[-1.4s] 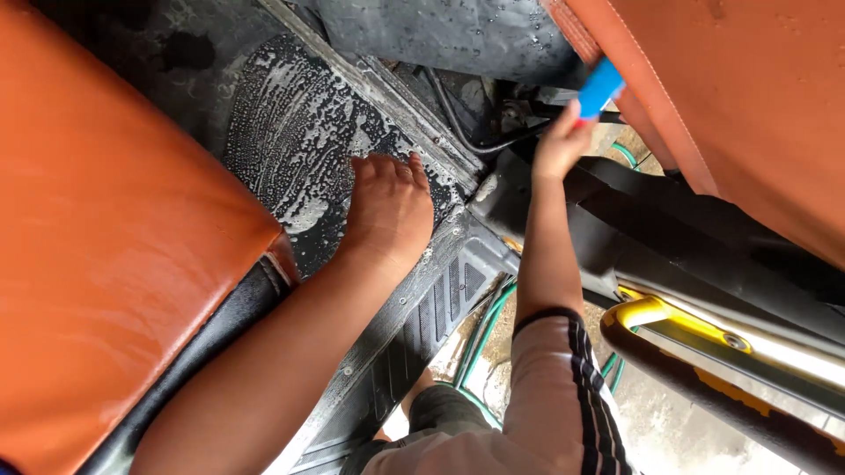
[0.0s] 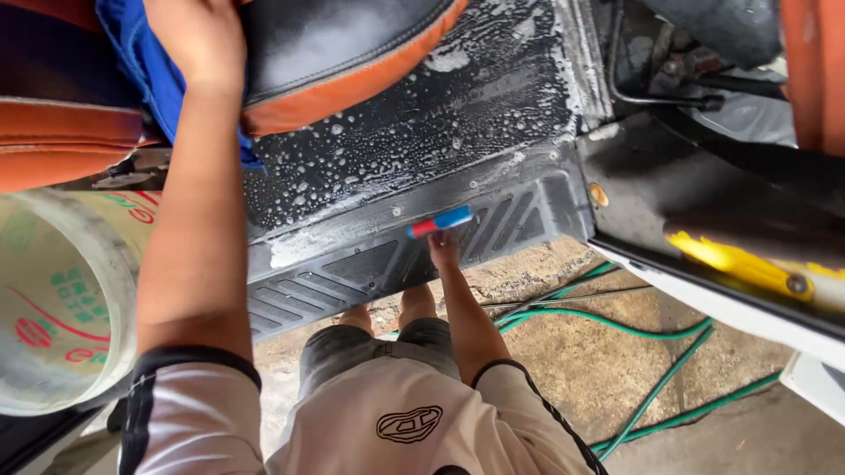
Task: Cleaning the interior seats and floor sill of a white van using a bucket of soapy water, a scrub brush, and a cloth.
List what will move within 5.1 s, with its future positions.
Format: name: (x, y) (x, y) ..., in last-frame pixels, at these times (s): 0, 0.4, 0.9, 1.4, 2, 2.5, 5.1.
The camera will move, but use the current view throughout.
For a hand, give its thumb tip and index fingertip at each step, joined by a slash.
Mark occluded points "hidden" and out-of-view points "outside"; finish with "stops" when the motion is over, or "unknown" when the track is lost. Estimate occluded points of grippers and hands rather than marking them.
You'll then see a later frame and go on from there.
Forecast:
blue cloth: hidden (317, 92) (605, 213) (558, 132) outside (483, 124) (395, 186)
right hand: (431, 234)/(444, 226) (399, 251)/(449, 191) (644, 223)/(624, 186) (520, 140)/(560, 112) outside (464, 162)/(465, 136) (399, 225)/(394, 194)

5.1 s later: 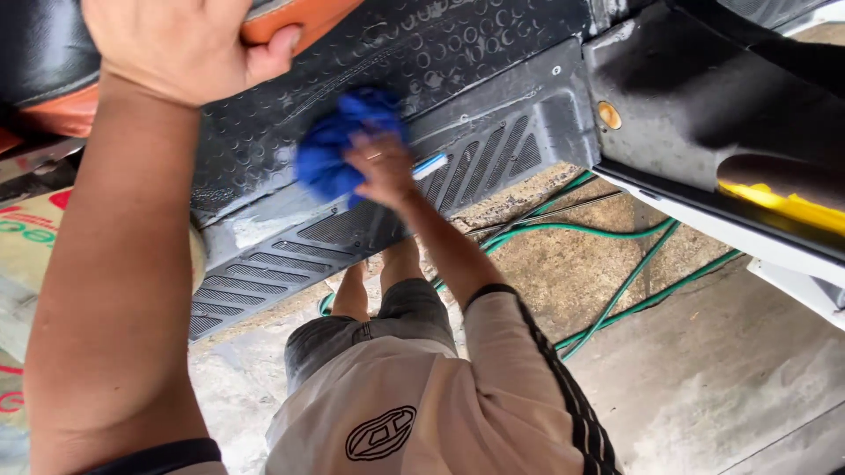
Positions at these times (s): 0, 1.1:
blue cloth: (346, 145) outside
left hand: (260, 35)/outside (293, 62)/outside
right hand: (358, 190)/(347, 155) outside

